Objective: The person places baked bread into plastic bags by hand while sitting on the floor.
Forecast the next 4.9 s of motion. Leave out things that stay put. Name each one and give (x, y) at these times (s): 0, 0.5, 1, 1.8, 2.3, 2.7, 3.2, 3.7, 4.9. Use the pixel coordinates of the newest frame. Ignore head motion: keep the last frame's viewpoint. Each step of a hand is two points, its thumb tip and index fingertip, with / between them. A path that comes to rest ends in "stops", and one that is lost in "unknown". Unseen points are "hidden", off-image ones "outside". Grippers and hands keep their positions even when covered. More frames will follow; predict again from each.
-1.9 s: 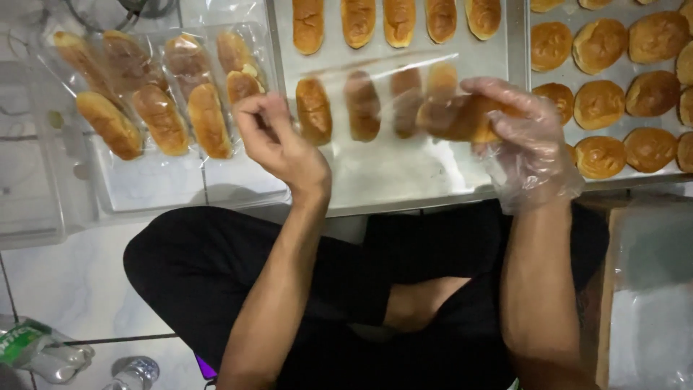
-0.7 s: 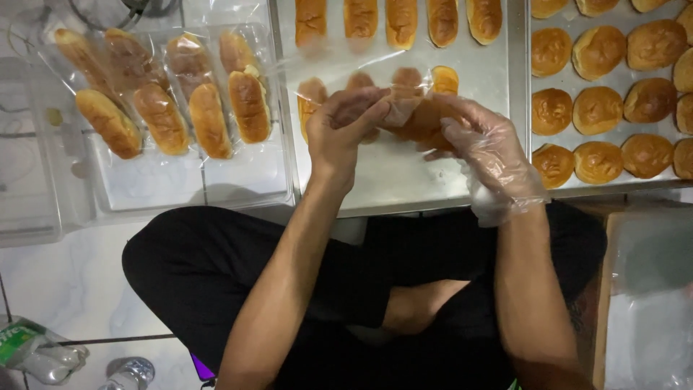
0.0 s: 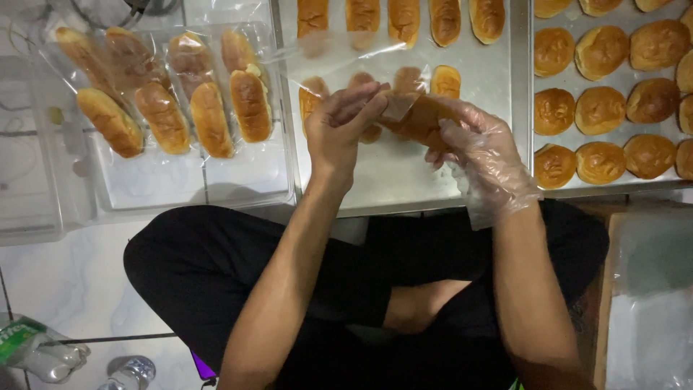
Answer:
oblong golden bread roll: (420, 120) (414, 114) (414, 113) (413, 113) (404, 110) stops
clear plastic bag: (346, 71) (349, 79) (349, 88) (351, 88) (339, 81) (340, 81) (342, 81) (344, 82) (347, 84)
left hand: (384, 99)/(376, 86) (385, 102)/(375, 87) (392, 107)/(376, 90) (382, 102)/(374, 98) (376, 94)/(368, 87) (368, 93)/(361, 86) (374, 95)/(368, 88) (376, 100)/(373, 92) (385, 108)/(375, 96)
right hand: (441, 129)/(433, 106) (439, 126)/(430, 103) (438, 129)/(431, 99) (437, 128)/(432, 99) (435, 133)/(433, 102) (431, 141)/(433, 107) (434, 139)/(435, 105) (434, 139)/(435, 107) (409, 152)/(430, 94)

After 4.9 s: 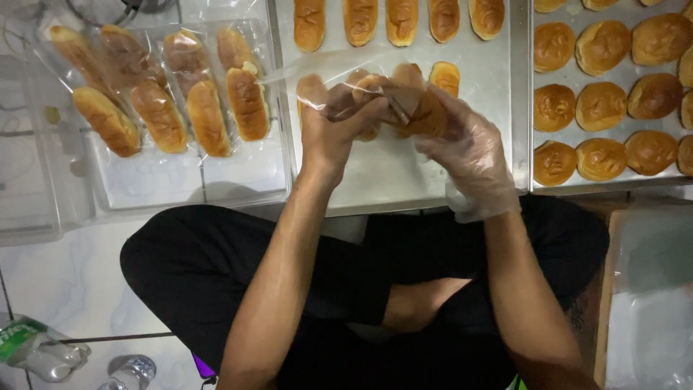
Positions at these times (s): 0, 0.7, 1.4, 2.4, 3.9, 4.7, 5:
clear plastic bag: (344, 80) (346, 80) (346, 80) (350, 82) (355, 78) stops
left hand: (383, 105)/(372, 92) (373, 96)/(373, 92) (374, 99)/(376, 100) (377, 100)/(382, 97) (390, 101)/(390, 96) stops
right hand: (407, 149)/(428, 90) (404, 141)/(427, 92) (408, 140)/(428, 94) stops

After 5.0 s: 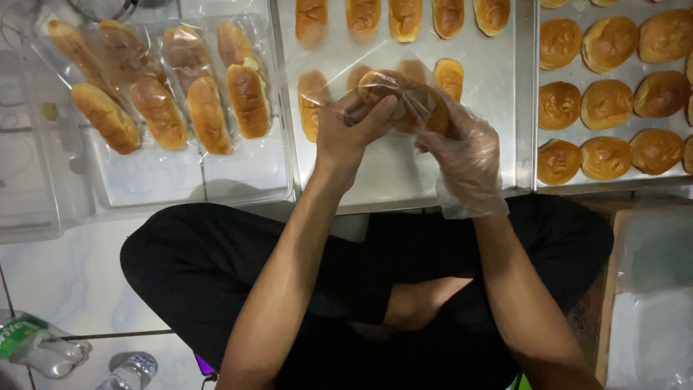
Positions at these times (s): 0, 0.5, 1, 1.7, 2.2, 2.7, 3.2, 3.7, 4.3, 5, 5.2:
left hand: (395, 101)/(393, 95) (398, 101)/(393, 93) (372, 88)/(385, 89) (370, 86)/(372, 64) (370, 87)/(381, 83) (370, 88)/(381, 86) (376, 89)/(384, 84) (376, 92)/(382, 85) (376, 90)/(383, 88) (368, 84)/(381, 86) (369, 85)/(383, 85)
right hand: (409, 133)/(429, 92) (407, 131)/(429, 90) (414, 138)/(429, 89) (438, 123)/(439, 94) (440, 121)/(441, 94) (439, 120)/(439, 97) (436, 122)/(444, 92) (435, 123)/(442, 94) (435, 125)/(440, 93) (415, 129)/(436, 94) (415, 130)/(435, 94)

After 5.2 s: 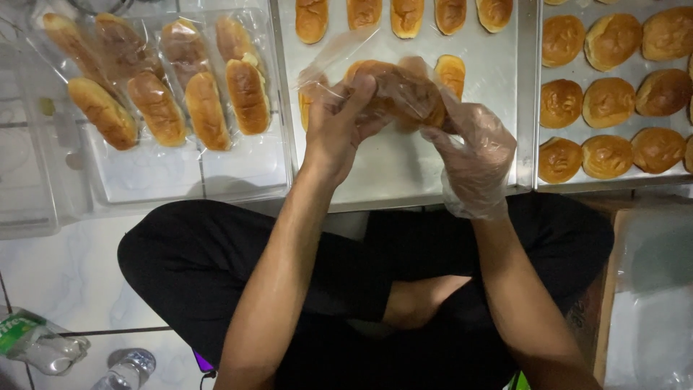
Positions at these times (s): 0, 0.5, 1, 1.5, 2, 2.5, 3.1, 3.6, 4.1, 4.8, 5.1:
left hand: (368, 83)/(383, 83) (370, 88)/(381, 86) (374, 85)/(383, 92) (376, 85)/(378, 86) (377, 83)/(381, 89) (376, 85)/(384, 89) (378, 90)/(382, 91) (382, 92)/(385, 90) (383, 94)/(385, 90) (380, 87)/(385, 91) (359, 83)/(376, 87)
right hand: (415, 129)/(435, 92) (415, 128)/(436, 91) (403, 123)/(433, 102) (433, 125)/(443, 101) (431, 121)/(441, 109) (431, 123)/(438, 116) (433, 122)/(441, 118) (434, 120)/(440, 116) (432, 122)/(439, 118) (427, 118)/(433, 117) (413, 128)/(432, 98)

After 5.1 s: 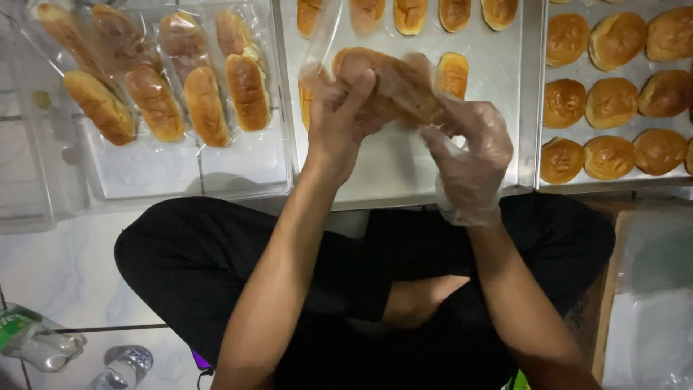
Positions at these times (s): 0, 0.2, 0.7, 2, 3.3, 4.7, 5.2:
oblong golden bread roll: (390, 87) (392, 90) (396, 93) (397, 95) (403, 95) stops
left hand: (365, 80)/(381, 84) (371, 83)/(388, 88) (383, 81)/(389, 94) (389, 89)/(395, 94) (373, 83)/(384, 83) (379, 90)/(390, 75) (382, 92)/(393, 81)
right hand: (418, 127)/(439, 97) (413, 131)/(436, 95) (412, 134)/(432, 107) (413, 132)/(432, 134) (430, 127)/(427, 122) stops

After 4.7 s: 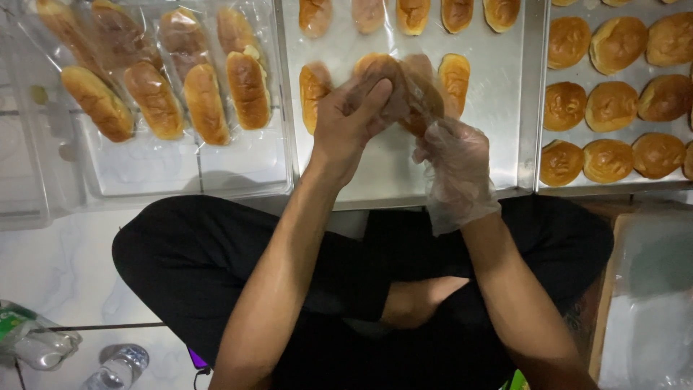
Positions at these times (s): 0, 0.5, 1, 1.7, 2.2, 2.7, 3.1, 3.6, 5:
left hand: (383, 89)/(393, 74) (386, 91)/(396, 80) (388, 93)/(398, 83) (379, 84)/(390, 69) (371, 78)/(386, 92) (375, 79)/(387, 99) (378, 76)/(382, 105) (378, 80)/(384, 105) (385, 82)/(388, 106)
right hand: (433, 129)/(430, 124) (432, 130)/(428, 126) (433, 126)/(431, 124) (439, 124)/(435, 122) (435, 127)/(433, 122) (436, 126)/(431, 124) (422, 132)/(437, 141) (422, 132)/(437, 143) (440, 130)/(439, 134)

